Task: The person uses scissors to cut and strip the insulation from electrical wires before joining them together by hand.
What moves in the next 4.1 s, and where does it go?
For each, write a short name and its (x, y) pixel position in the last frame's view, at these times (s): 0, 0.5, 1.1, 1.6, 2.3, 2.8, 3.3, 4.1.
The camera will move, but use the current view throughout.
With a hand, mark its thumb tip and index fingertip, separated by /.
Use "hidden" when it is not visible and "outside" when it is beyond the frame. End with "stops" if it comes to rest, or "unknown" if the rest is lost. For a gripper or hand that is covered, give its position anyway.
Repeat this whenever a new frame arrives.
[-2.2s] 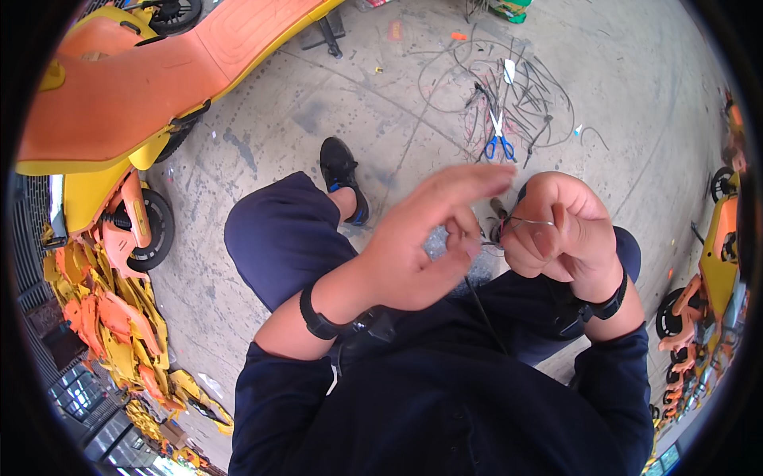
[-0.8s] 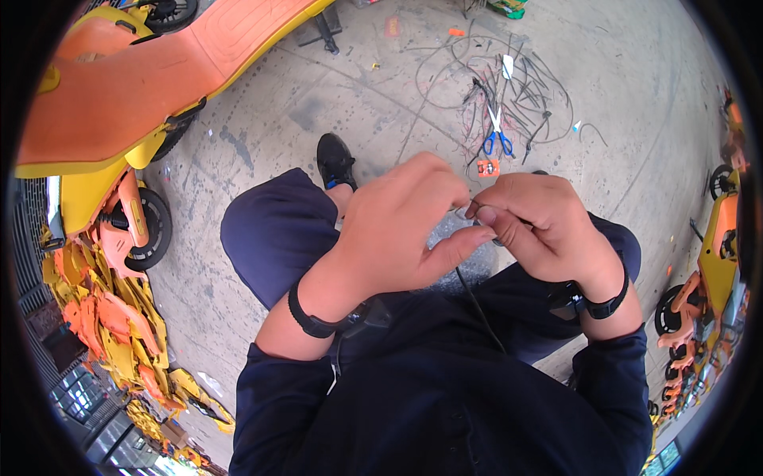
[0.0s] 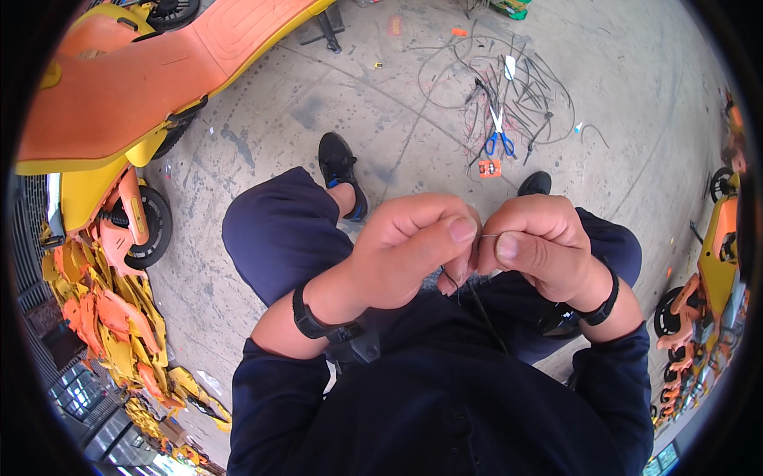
thin wire with black connector plug: (480, 236) (493, 216) (495, 225) (494, 235) (490, 187) (485, 207) (487, 202) (469, 205)
left hand: (462, 221)/(458, 264) (447, 223)/(455, 265) (481, 232)/(490, 209) (462, 224)/(478, 212) (466, 208)/(482, 195) (462, 217)/(469, 210) (464, 221)/(473, 209) (453, 209)/(453, 210)
right hand: (503, 242)/(487, 263) (544, 224)/(521, 243) (513, 236)/(502, 244) (510, 246)/(493, 258) (500, 220)/(495, 216) (500, 237)/(491, 235) (502, 231)/(496, 228) (513, 226)/(499, 239)

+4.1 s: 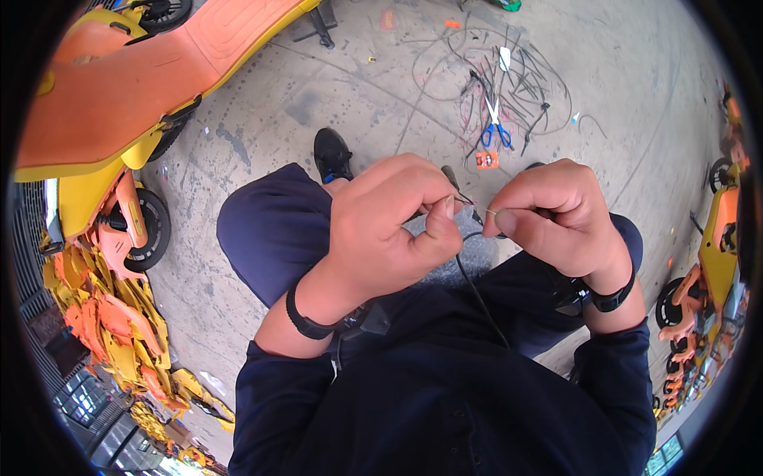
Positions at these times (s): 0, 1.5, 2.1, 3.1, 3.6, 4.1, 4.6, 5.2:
thin wire with black connector plug: (463, 195) (477, 220) (472, 186) (445, 194) (503, 179) (484, 200) (490, 208) (470, 202)
left hand: (446, 199)/(446, 200) (452, 185)/(468, 182) (472, 212)/(453, 196) (429, 193)/(429, 218) (366, 149)/(395, 165) (448, 193)/(462, 172) (474, 217)/(486, 189) (451, 200)/(465, 177)
right hand: (509, 216)/(495, 229) (500, 231)/(488, 240) (485, 212)/(474, 209) (488, 227)/(468, 231) (543, 201)/(524, 203) (524, 210)/(508, 216) (515, 216)/(501, 222) (489, 214)/(474, 222)

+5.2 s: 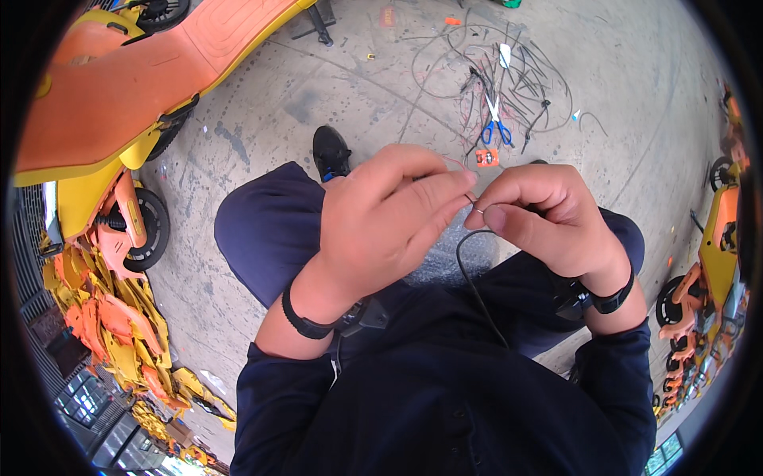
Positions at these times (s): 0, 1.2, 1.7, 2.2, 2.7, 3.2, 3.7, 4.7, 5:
thin wire with black connector plug: (472, 202) (469, 206) (474, 190) (477, 196) (479, 198) (465, 181) (469, 184) (467, 197) (470, 197)
left hand: (452, 200)/(467, 177) (448, 202)/(465, 183) (455, 205)/(463, 172) (452, 194)/(468, 180) (457, 200)/(466, 187) (452, 193)/(464, 188) (451, 202)/(451, 188) (423, 184)/(422, 178) (455, 207)/(463, 189)
right hand: (491, 214)/(476, 222) (493, 224)/(478, 228) (497, 214)/(483, 214) (490, 209)/(485, 197) (499, 214)/(489, 204) (490, 210)/(484, 197) (496, 210)/(487, 192) (495, 220)/(488, 210) (491, 215)/(486, 201)

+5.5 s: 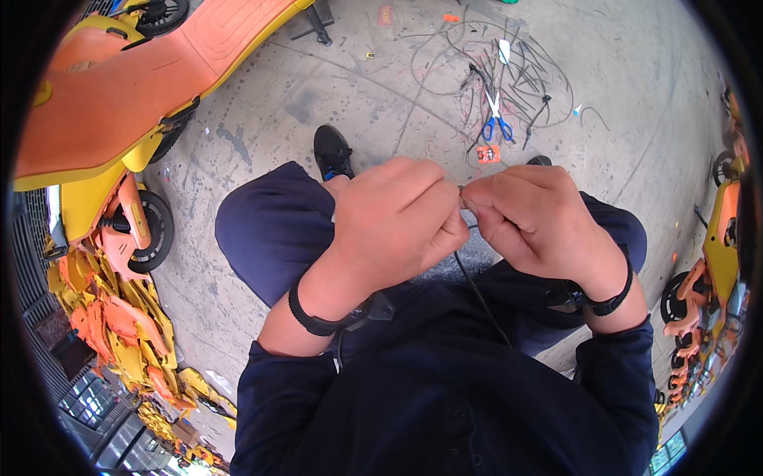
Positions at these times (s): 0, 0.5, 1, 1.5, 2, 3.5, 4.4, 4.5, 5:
thin wire with black connector plug: (461, 194) (472, 186) (466, 141) (446, 140) (447, 145) (473, 145) (481, 169) (479, 174) (574, 127)
left hand: (437, 201)/(445, 193) (464, 202)/(458, 168) (471, 197)/(473, 163) (447, 174)/(457, 166) (452, 185)/(459, 164) (451, 191)/(471, 147) (462, 213)/(482, 188) (463, 202)/(475, 193) (409, 171)/(412, 161)
right hand: (485, 214)/(479, 201) (501, 197)/(488, 202) (482, 180)/(469, 162) (489, 168)/(481, 149) (472, 175)/(472, 156) (475, 178)/(479, 189) (489, 165)/(491, 134) (500, 167)/(502, 133) (611, 105)/(588, 82)

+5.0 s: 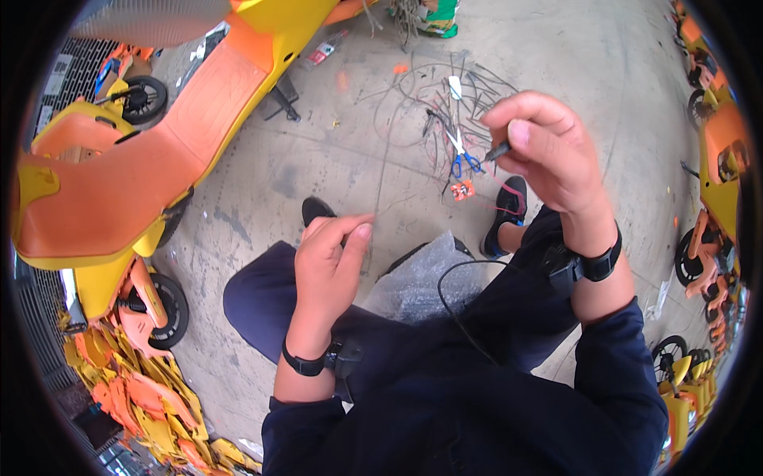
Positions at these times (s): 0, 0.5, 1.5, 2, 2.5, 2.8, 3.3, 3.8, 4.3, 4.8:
thin wire with black connector plug: (492, 155) (499, 156) (485, 110) (340, 105) (381, 132) (367, 128) (419, 132) (418, 115) (397, 138) (424, 136)
left hand: (369, 231)/(371, 222) (380, 234)/(383, 225) (327, 227)/(334, 223) (158, 118)/(167, 131) (300, 53)/(312, 63) (269, 58)/(287, 66) (396, 130)/(394, 126) (409, 128)/(419, 124) (385, 107)/(390, 101) (416, 142)/(421, 140)
right hand: (510, 125)/(483, 114) (523, 138)/(506, 124) (607, 50)/(592, 38) (497, 113)/(494, 111) (406, 109)/(378, 107) (404, 140)/(385, 169) (428, 109)/(419, 122) (424, 118)/(424, 122) (406, 146)/(401, 153) (431, 120)/(430, 120)

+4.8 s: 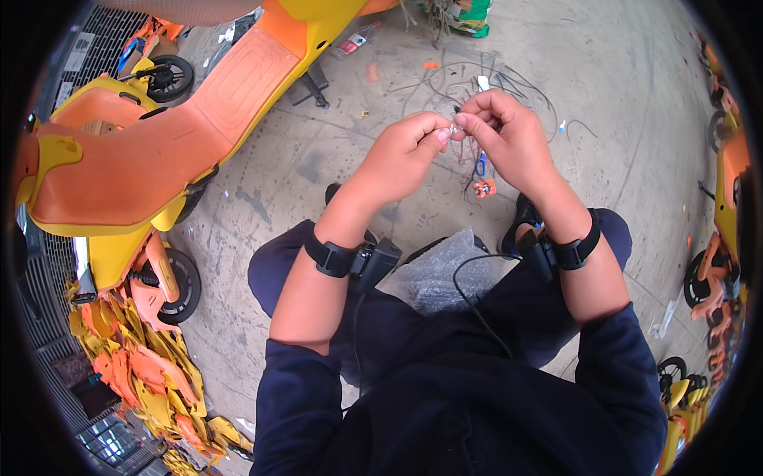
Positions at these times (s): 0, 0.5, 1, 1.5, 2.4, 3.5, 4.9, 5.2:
thin wire with black connector plug: (455, 132) (439, 116) (443, 126) (446, 120) (451, 132) (445, 124) (448, 128) (439, 125)
left hand: (447, 137)/(452, 135) (420, 100)/(436, 96) (435, 122)/(436, 112) (452, 148)/(446, 118) (428, 127)/(424, 129) (439, 123)/(434, 126) (441, 137)/(444, 128) (437, 137)/(437, 129)
right hand: (463, 117)/(462, 117) (445, 137)/(438, 142) (447, 131)/(444, 141) (454, 121)/(445, 127) (468, 137)/(467, 138) (449, 131)/(448, 124) (449, 121)/(446, 137) (446, 121)/(442, 139)

